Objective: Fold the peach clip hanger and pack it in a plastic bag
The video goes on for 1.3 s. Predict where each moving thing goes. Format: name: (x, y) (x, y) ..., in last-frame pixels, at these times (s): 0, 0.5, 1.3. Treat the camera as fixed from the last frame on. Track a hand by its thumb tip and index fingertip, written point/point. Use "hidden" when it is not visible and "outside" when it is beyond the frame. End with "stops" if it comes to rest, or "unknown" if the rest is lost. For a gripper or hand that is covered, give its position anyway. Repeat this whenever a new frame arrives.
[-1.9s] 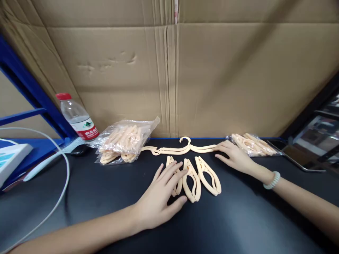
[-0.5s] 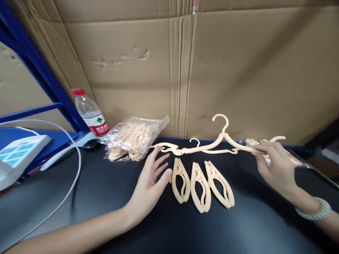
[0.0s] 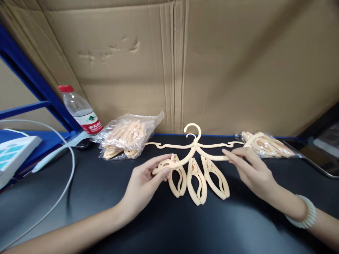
right hand: (235, 160)/(222, 152) (238, 151)/(234, 150) (231, 159)/(226, 155)

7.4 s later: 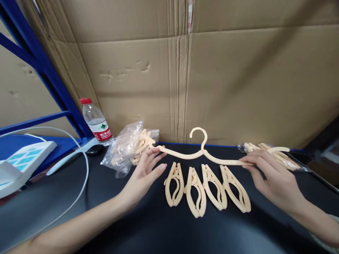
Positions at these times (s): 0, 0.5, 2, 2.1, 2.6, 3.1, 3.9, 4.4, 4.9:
peach folding clip hanger: (203, 152) (194, 180) (201, 181) (199, 191) (204, 209) (204, 208) (231, 166) (255, 174) (256, 186)
clear plastic bag: (124, 147) (112, 164) stops
left hand: (165, 163)/(161, 150) (167, 168)/(157, 148) (168, 167)/(167, 159) (171, 169)/(169, 162) (187, 190)/(184, 184) (191, 201)/(188, 191) (187, 213)/(199, 193) (186, 220)/(200, 197) (187, 222)/(201, 196)
right hand: (247, 162)/(241, 163) (239, 172)/(230, 172) (235, 171)/(228, 168) (233, 176)/(227, 172) (220, 213)/(211, 208) (217, 230)/(199, 206) (239, 172)/(226, 159) (241, 165)/(245, 171) (250, 184)/(240, 171)

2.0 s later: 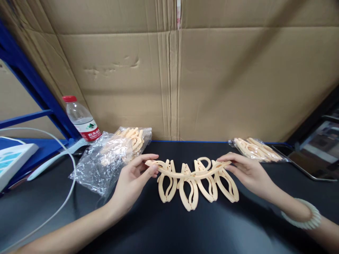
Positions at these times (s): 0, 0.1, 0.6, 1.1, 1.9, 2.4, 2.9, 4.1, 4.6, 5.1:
peach folding clip hanger: (167, 183) (167, 183) (167, 183) (167, 183) (167, 183) (167, 183) (167, 183) (169, 155) stops
peach folding clip hanger: (188, 189) (188, 189) (188, 189) (188, 189) (188, 189) (188, 189) (188, 189) (185, 158) (185, 155) (185, 155)
peach folding clip hanger: (206, 183) (206, 183) (206, 183) (206, 183) (206, 183) (206, 183) (206, 183) (197, 154) stops
peach folding clip hanger: (227, 183) (227, 183) (227, 183) (227, 183) (227, 183) (227, 183) (227, 183) (211, 156) stops
peach folding clip hanger: (192, 176) (190, 186) (194, 202) (194, 202) (220, 160) (243, 167) (243, 178) (230, 157) (233, 163) (234, 166)
clear plastic bag: (101, 165) (101, 165) (101, 165) (101, 165) (101, 165) (101, 165) (101, 165) (101, 165) (99, 168) (206, 206)
left hand: (160, 164)/(158, 157) (162, 166)/(160, 160) (178, 185)/(176, 181) (182, 195)/(180, 187) (179, 208)/(190, 188) (178, 215)/(191, 192) (179, 216)/(193, 191) (164, 191)/(183, 178) (118, 202)/(137, 183) outside
right hand: (224, 165)/(218, 162) (222, 169)/(217, 166) (209, 205)/(201, 201) (207, 221)/(190, 200) (227, 166)/(215, 154) (230, 159)/(234, 165) (238, 177)/(230, 165) (210, 177)/(202, 155) (215, 186)/(206, 175) (241, 163)/(230, 155)

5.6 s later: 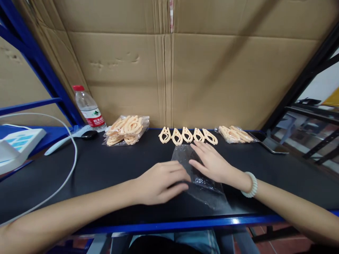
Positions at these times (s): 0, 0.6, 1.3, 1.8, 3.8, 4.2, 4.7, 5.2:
peach folding clip hanger: (210, 137) (210, 137) (208, 136) (211, 141) (190, 181) (189, 160) (192, 157) (190, 158)
clear plastic bag: (199, 175) (188, 172) (185, 176) (182, 169) stops
left hand: (188, 188)/(191, 186) (175, 168)/(180, 168) (175, 192)/(179, 177) (171, 184)/(185, 175) (173, 192)/(190, 173) (172, 192)/(190, 173) (173, 191)/(191, 172) (173, 187)/(190, 175)
right hand: (190, 161)/(191, 146) (185, 161)/(179, 145) (210, 139)/(204, 134) (220, 139)/(208, 135) (195, 200)/(191, 202) (194, 183)/(188, 176) (198, 179)/(191, 168) (205, 125)/(202, 125)

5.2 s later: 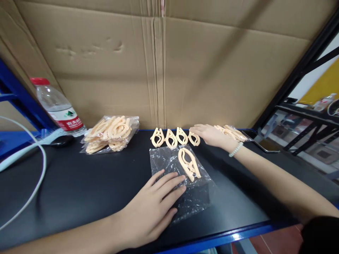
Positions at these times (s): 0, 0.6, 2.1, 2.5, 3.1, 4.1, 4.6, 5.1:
peach folding clip hanger: (182, 136) (182, 136) (182, 136) (182, 136) (182, 136) (210, 163) (199, 175) (183, 192)
peach folding clip hanger: (194, 138) (213, 164) hidden (179, 191) (162, 162) stops
left hand: (170, 206)/(190, 189) (161, 207)/(177, 194) (158, 205)/(171, 175) (158, 206)/(178, 178) (156, 207)/(177, 177) (160, 204)/(178, 177) (161, 205)/(178, 178) (159, 208)/(177, 178)
right hand: (203, 128)/(199, 128) (225, 171)/(217, 168) unknown

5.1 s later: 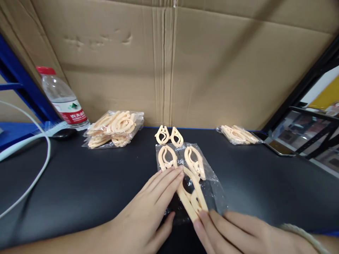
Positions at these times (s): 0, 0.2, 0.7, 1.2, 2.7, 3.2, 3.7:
peach folding clip hanger: (176, 137) (176, 137) (176, 137) (176, 136) hidden (189, 163) (191, 156)
peach folding clip hanger: (192, 194) (170, 161) (167, 158) stops
clear plastic bag: (188, 181) (185, 179) (182, 180) (188, 181) (186, 179) (184, 178) (181, 177)
right hand: (208, 231)/(194, 223) (181, 205)/(177, 196) (195, 173)/(185, 175) (185, 132)/(172, 133) unknown

